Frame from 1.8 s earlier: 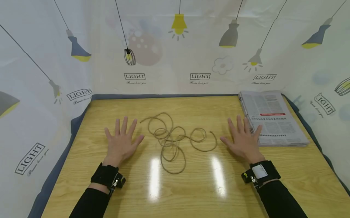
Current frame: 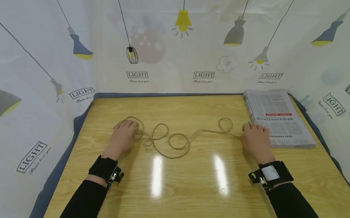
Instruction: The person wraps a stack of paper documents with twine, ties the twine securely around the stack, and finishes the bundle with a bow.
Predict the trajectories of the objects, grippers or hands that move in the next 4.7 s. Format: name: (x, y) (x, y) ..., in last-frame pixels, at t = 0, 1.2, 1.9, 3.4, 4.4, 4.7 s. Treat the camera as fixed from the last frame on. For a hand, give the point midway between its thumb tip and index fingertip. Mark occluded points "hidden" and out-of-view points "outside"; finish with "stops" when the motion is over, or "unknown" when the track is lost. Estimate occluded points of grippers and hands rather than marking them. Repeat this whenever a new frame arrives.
brown twine: (178, 148) (186, 146) (181, 148) (176, 139) (188, 143) (190, 148)
left hand: (141, 129) (133, 135) (157, 140) (104, 129) (153, 140) (155, 145)

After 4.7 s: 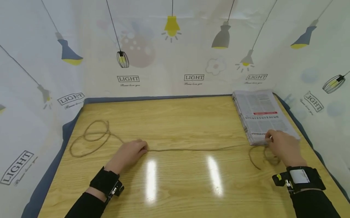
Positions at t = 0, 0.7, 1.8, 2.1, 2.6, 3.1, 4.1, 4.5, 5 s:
left hand: (148, 149) (139, 149) (118, 137) (108, 139) (87, 152) (88, 150) (170, 133) (201, 130) (228, 129)
right hand: (261, 139) (263, 133) (266, 142) (229, 145) (239, 147) (240, 145) (245, 128) (249, 126) (248, 133)

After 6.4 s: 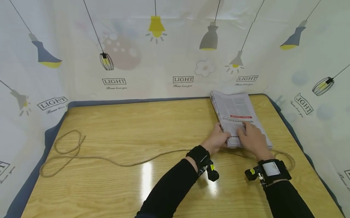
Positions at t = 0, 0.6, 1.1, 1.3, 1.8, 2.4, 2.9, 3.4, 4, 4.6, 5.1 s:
brown twine: (171, 151) (171, 151) (171, 151) (171, 151) (171, 151) (171, 151) (171, 151) (171, 151) (171, 151) (185, 142) (187, 142)
stack of newspapers: (240, 119) (234, 114) (210, 110) (199, 114) (172, 136) (166, 157) (171, 150) (172, 144) (168, 146) stops
left hand: (228, 128) (219, 121) (192, 119) (178, 124) (150, 124) (147, 142) (150, 138) (150, 132) (146, 137) (147, 136) (131, 148)
right hand: (238, 123) (243, 118) (220, 112) (212, 109) (189, 119) (182, 142) (187, 137) (189, 129) (188, 131) (192, 133) (203, 133)

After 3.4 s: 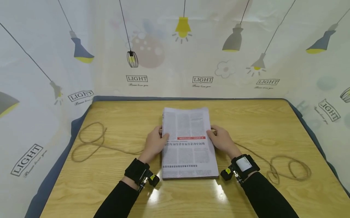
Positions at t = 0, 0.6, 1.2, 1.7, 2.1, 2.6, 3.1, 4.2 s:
brown twine: (134, 153) (134, 153) (210, 137) (213, 137) (212, 138) (152, 141) (149, 142) (164, 108)
left hand: (168, 129) (164, 133) (164, 132) (149, 143) (131, 141) (117, 128) (120, 119) (171, 131)
right hand: (205, 129) (204, 131) (209, 133) (220, 134) (222, 133) (217, 130) (195, 126) (171, 114)

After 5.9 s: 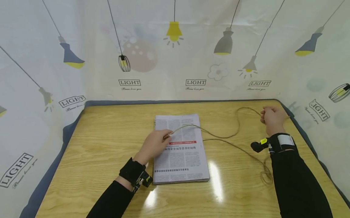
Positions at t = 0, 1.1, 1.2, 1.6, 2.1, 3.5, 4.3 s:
brown twine: (211, 134) (217, 138) (217, 138) (217, 129) (217, 130) (218, 146) (214, 141)
left hand: (173, 134) (183, 135) (183, 136) (181, 135) (182, 135) (213, 146) (208, 133)
right hand: (257, 107) (231, 142) (229, 137) (238, 133) (241, 133) (209, 131) (213, 149)

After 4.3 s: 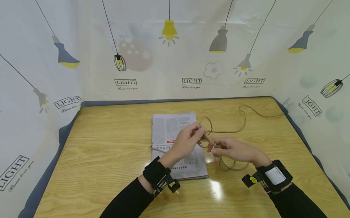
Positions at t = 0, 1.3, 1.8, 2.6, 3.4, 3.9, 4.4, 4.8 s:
brown twine: (211, 138) (221, 132) (205, 132) (207, 130) (197, 138) (197, 138) stops
left hand: (205, 131) (213, 137) (192, 131) (202, 125) (176, 128) (176, 124) (174, 125) (171, 124)
right hand: (210, 146) (234, 130) (262, 112) (204, 96) (191, 111) (172, 156) (182, 155) (183, 149)

